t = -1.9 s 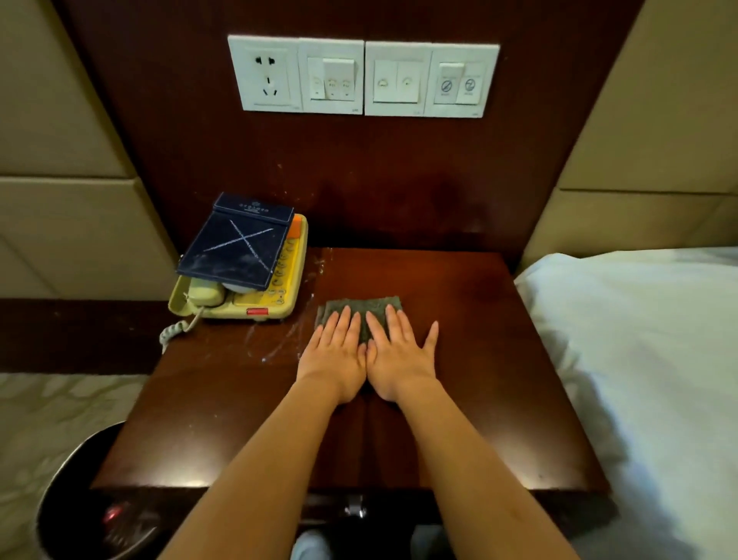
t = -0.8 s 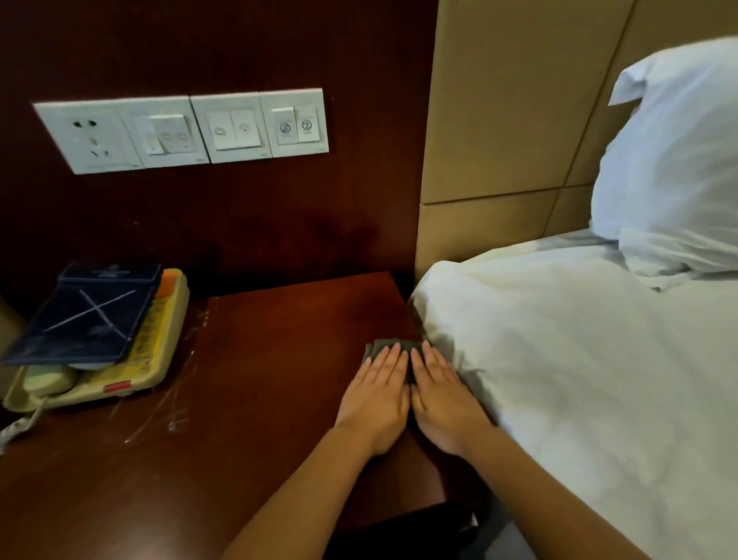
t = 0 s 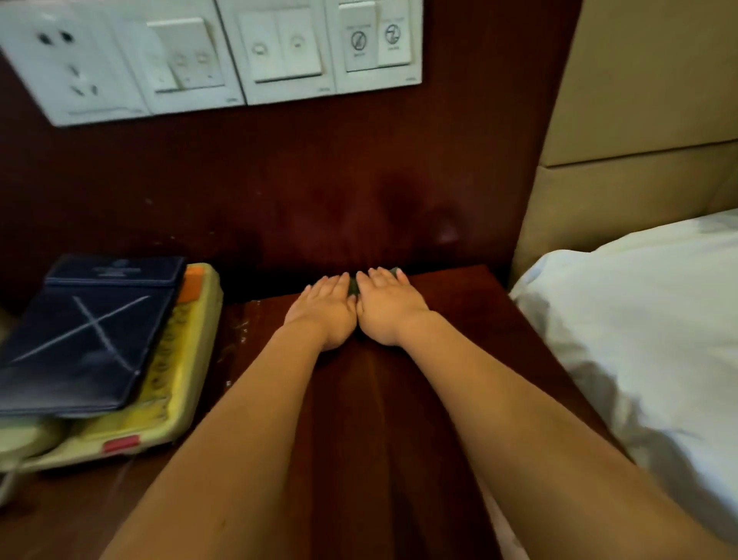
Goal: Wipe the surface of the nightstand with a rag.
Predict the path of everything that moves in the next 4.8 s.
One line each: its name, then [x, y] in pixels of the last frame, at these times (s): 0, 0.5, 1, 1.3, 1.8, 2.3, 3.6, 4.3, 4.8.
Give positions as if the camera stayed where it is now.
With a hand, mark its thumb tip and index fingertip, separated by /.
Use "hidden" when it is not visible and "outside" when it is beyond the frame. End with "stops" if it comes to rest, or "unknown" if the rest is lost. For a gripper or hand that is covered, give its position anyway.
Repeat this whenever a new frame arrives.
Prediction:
dark green rag: [354, 286] [277, 297] [269, 376] [245, 471] [74, 538] outside outside outside outside
left hand: [352, 292]/[344, 270] [257, 319]/[251, 284] [253, 416]/[230, 364] [236, 510]/[225, 440] outside/[62, 501] outside outside/[44, 535] outside outside
right hand: [355, 294]/[359, 268] [297, 332]/[269, 285] [295, 441]/[256, 364] [246, 519]/[249, 445] outside/[93, 502] outside outside outside outside

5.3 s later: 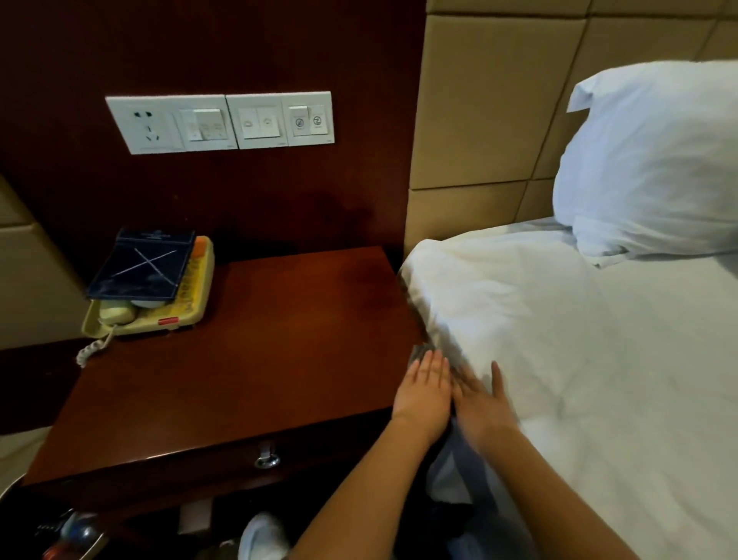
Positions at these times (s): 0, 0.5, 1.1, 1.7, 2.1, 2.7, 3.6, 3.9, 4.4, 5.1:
dark green rag: [427, 357] [375, 365] [101, 369] [72, 408] [50, 462] [269, 425] [376, 323] [359, 271] [348, 250] [248, 291]
left hand: [442, 388]/[441, 350] [367, 381]/[365, 349] [91, 383]/[92, 361] [40, 444]/[72, 436] [25, 486]/[13, 481] [275, 419]/[272, 430] [384, 337]/[380, 311] [361, 278]/[359, 263] [348, 257]/[346, 245] [246, 303]/[240, 285]
right hand: [451, 395]/[447, 358] [370, 390]/[377, 355] [88, 402]/[95, 365] [26, 457]/[38, 415] [83, 500]/[31, 459] [292, 467]/[261, 415] [380, 338]/[383, 313] [361, 280]/[363, 263] [350, 259]/[352, 245] [251, 322]/[250, 284]

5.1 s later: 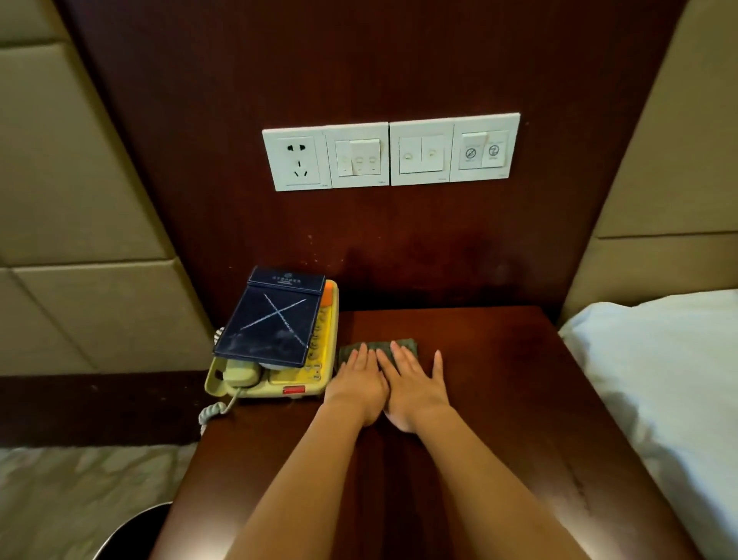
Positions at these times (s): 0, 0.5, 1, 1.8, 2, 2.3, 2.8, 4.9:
dark green rag: [378, 356] [348, 466] [383, 418] [399, 413] [399, 413] [386, 423] [382, 395] [251, 361]
yellow telephone with dark blue notepad folder: [277, 337] [277, 337] [277, 337] [241, 349] [232, 351] [233, 352] [231, 353] hidden
left hand: [375, 369]/[366, 343] [353, 489]/[347, 442] [191, 386]/[185, 405] [187, 363]/[213, 365] [168, 362]/[210, 364] [180, 366]/[213, 372] [191, 365]/[217, 372] unknown
right hand: [380, 397]/[380, 345] [353, 499]/[356, 443] [391, 392]/[392, 357] [291, 357]/[291, 331] [277, 364]/[278, 336] [341, 373]/[346, 357] [353, 410]/[352, 373] [218, 388]/[212, 370]

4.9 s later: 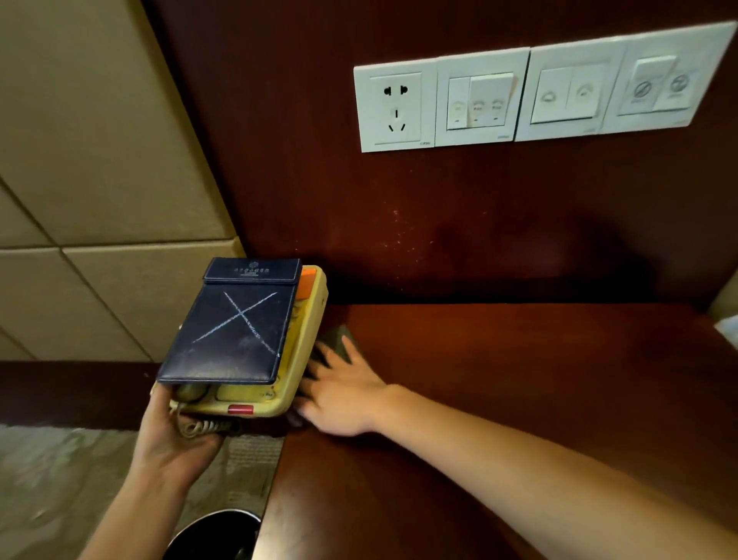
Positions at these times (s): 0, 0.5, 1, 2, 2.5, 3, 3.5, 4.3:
dark green rag: [329, 364] [332, 407] [382, 319] [305, 496] [361, 317] [336, 367] [504, 415] [523, 396]
yellow telephone with dark blue notepad folder: hidden [237, 342] [229, 357] [245, 339] [220, 346] [217, 338] [262, 321] [322, 323]
right hand: [292, 396]/[281, 372] [326, 433]/[299, 406] [362, 333]/[353, 311] [310, 532]/[264, 514] [349, 327]/[336, 308] [322, 387]/[298, 368] [496, 402]/[463, 374] [376, 320]/[363, 330]

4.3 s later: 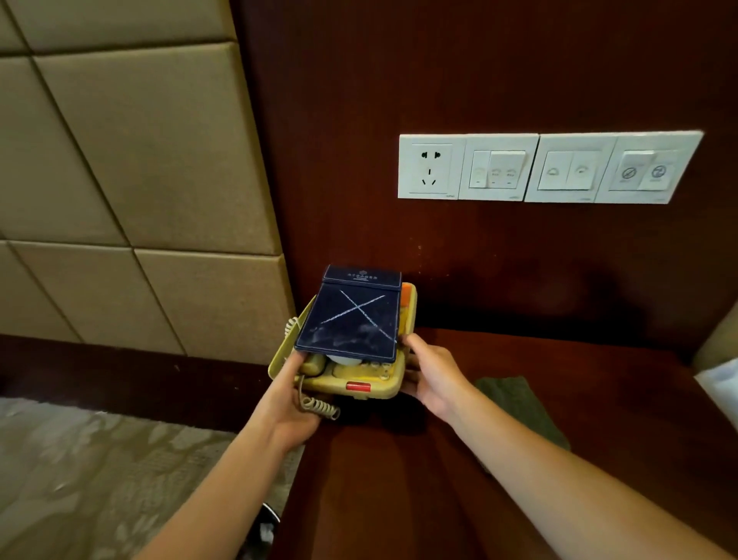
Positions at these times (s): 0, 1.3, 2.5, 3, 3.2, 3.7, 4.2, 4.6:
dark green rag: [517, 413] [517, 413] [501, 429] [507, 393] [500, 358] [580, 349] [716, 441] outside
yellow telephone with dark blue notepad folder: [349, 335] [350, 347] [384, 350] stops
left hand: [315, 342]/[340, 355] [306, 375]/[302, 391] [340, 331]/[306, 310] [530, 387]/[498, 366] [517, 352]/[486, 336] [605, 346]/[570, 331] outside/[730, 407] outside
right hand: [397, 336]/[385, 344] [392, 349]/[381, 352] [497, 370]/[482, 357] [508, 436]/[500, 379] [500, 396]/[492, 346] [578, 376]/[578, 336] [720, 442]/[713, 409] outside

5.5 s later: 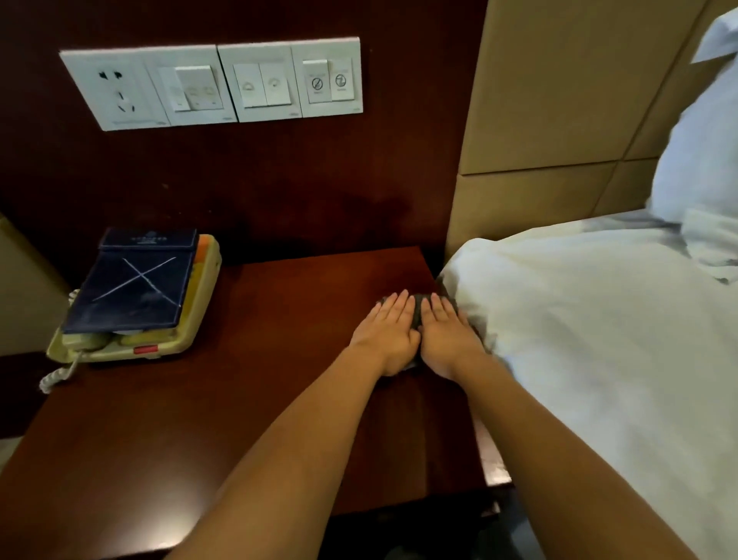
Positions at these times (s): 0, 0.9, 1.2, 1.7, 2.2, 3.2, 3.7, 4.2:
dark green rag: [416, 321] [349, 326] [406, 415] [260, 459] [14, 471] [395, 430] [237, 438] [52, 475]
left hand: [415, 324]/[411, 292] [346, 332]/[340, 300] [403, 430]/[393, 379] [250, 481]/[255, 422] outside/[8, 455] [403, 440]/[379, 394] [240, 455]/[220, 408] [20, 480]/[34, 425]
right hand: [418, 326]/[424, 293] [350, 334]/[346, 305] [409, 436]/[405, 390] [258, 481]/[265, 426] outside [407, 459]/[400, 404] [247, 465]/[244, 411] [36, 500]/[49, 439]

